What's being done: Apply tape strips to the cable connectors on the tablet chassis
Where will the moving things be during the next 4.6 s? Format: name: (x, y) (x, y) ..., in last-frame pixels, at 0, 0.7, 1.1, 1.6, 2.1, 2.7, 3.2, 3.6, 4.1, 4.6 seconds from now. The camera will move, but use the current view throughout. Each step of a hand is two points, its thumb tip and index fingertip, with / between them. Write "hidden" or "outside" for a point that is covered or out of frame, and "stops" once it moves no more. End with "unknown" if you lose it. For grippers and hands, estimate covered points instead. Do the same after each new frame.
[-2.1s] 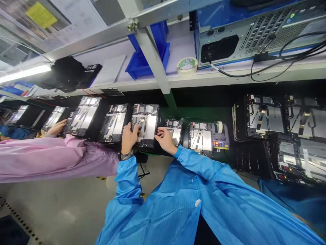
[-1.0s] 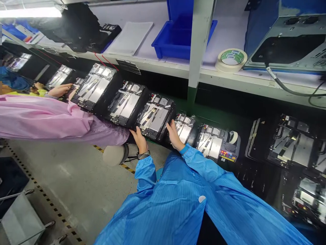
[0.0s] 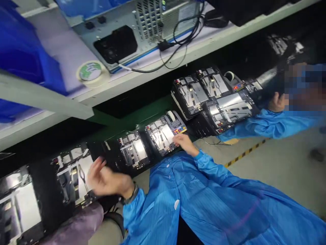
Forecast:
small white tape strip: hidden (187, 135) (188, 136) (186, 133) (183, 134) (159, 108) (162, 109) (154, 113) (153, 112) (155, 108)
left hand: (114, 169)/(103, 161) (153, 133)/(153, 131) (157, 130)/(156, 128) (167, 123)/(163, 120) (162, 123)/(160, 121) stops
right hand: (171, 140)/(172, 141) (185, 135)/(186, 136) (184, 138)/(187, 137) (182, 136)/(186, 134) (184, 135)/(189, 131) (165, 121)/(160, 109) (168, 120)/(162, 111) (164, 124)/(157, 114) (164, 124)/(155, 113) (165, 124)/(157, 108)

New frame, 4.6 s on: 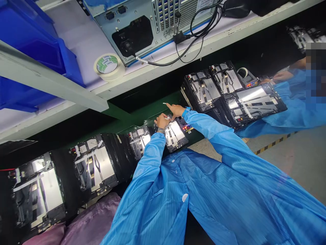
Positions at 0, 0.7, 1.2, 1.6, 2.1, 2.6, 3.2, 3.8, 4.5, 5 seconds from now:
small white tape strip: (165, 103) (164, 117) (153, 120) (153, 120) (154, 119) (158, 128) (159, 128) (162, 125) (165, 126) (163, 127)
left hand: (171, 120)/(167, 119) (150, 123)/(150, 121) (159, 128)/(154, 125) (159, 127)/(154, 126) (159, 127)/(155, 126) (159, 128)/(152, 123) (159, 128)/(158, 124) (159, 127)/(160, 125) (162, 130)/(153, 126) (169, 140)/(161, 138)
right hand: (174, 120)/(166, 104) (168, 127)/(165, 118) (161, 124)/(154, 120) (161, 124)/(153, 120) (161, 124)/(156, 119) (162, 130)/(160, 127) (163, 124)/(161, 126) (166, 127)/(162, 127) (185, 131)/(184, 128) (182, 138)/(181, 132)

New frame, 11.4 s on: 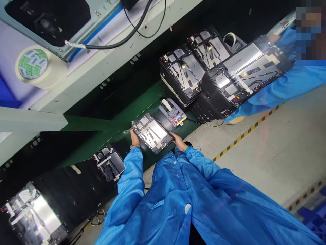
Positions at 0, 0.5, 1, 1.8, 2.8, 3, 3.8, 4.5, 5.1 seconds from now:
small white tape strip: (182, 124) (181, 124) (183, 125) (163, 124) (136, 107) (135, 106) (138, 112) (144, 101) (128, 129)
left hand: (132, 126)/(137, 124) (131, 129)/(138, 124) (129, 129)/(139, 124) (124, 129)/(136, 127) (150, 123)/(145, 118) (150, 123)/(146, 119) (149, 124)/(146, 119) (152, 124)/(147, 119) (134, 137)/(130, 133)
right hand: (172, 133)/(170, 134) (182, 122)/(183, 124) (182, 124)/(186, 123) (161, 138)/(165, 125) (147, 123)/(139, 107) (147, 120)/(139, 106) (152, 121)/(141, 112) (150, 117)/(146, 103) (141, 135)/(131, 129)

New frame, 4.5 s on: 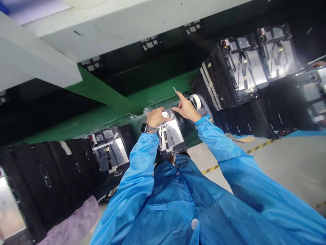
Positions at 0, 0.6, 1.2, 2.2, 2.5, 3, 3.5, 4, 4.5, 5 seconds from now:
small white tape strip: (175, 89) (148, 116) (145, 115) (152, 127) (152, 127) (152, 127) (152, 125) (154, 126) (156, 122) (155, 122)
left hand: (173, 119)/(166, 111) (147, 127)/(144, 120) (153, 124)/(148, 122) (152, 126)/(146, 119) (152, 126)/(149, 120) (152, 126)/(150, 120) (153, 125)/(151, 121) stops
right hand: (173, 110)/(174, 92) (158, 127)/(149, 116) (156, 121)/(144, 116) (156, 130)/(153, 125) (156, 130)/(153, 125) (157, 129)/(153, 125) (157, 126)/(153, 125) (159, 127)/(154, 127) (159, 123)/(154, 121) (156, 121)/(155, 123)

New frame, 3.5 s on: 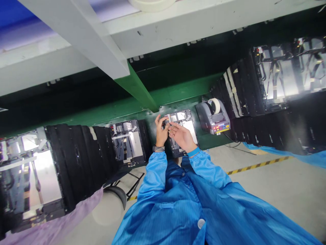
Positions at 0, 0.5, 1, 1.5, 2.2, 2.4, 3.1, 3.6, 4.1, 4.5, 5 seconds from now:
tablet chassis with silver plate: (181, 131) (181, 131) (181, 131) (181, 131) (181, 131) (181, 131) (181, 132) (132, 143) (127, 143) stops
small white tape strip: (169, 123) (170, 124) (172, 121) (171, 121) (171, 122) (172, 122) (175, 123) (123, 132) (120, 134) stops
left hand: (169, 123)/(168, 119) (169, 123)/(169, 120) (169, 123)/(170, 120) (169, 124)/(169, 119) (169, 122)/(169, 119) (169, 122)/(169, 119) (178, 143)/(170, 135) (121, 157)/(115, 149) (157, 145)/(150, 136) (174, 121)/(167, 114) (172, 123)/(166, 117)
right hand: (175, 124)/(171, 123) (176, 125)/(171, 125) (176, 122)/(172, 120) (173, 119)/(171, 121) (177, 125)/(170, 123) (179, 125)/(173, 122) (192, 140)/(195, 130) (145, 153)/(148, 137) (188, 146)/(187, 143) (220, 132)/(218, 134) (219, 133)/(221, 135)

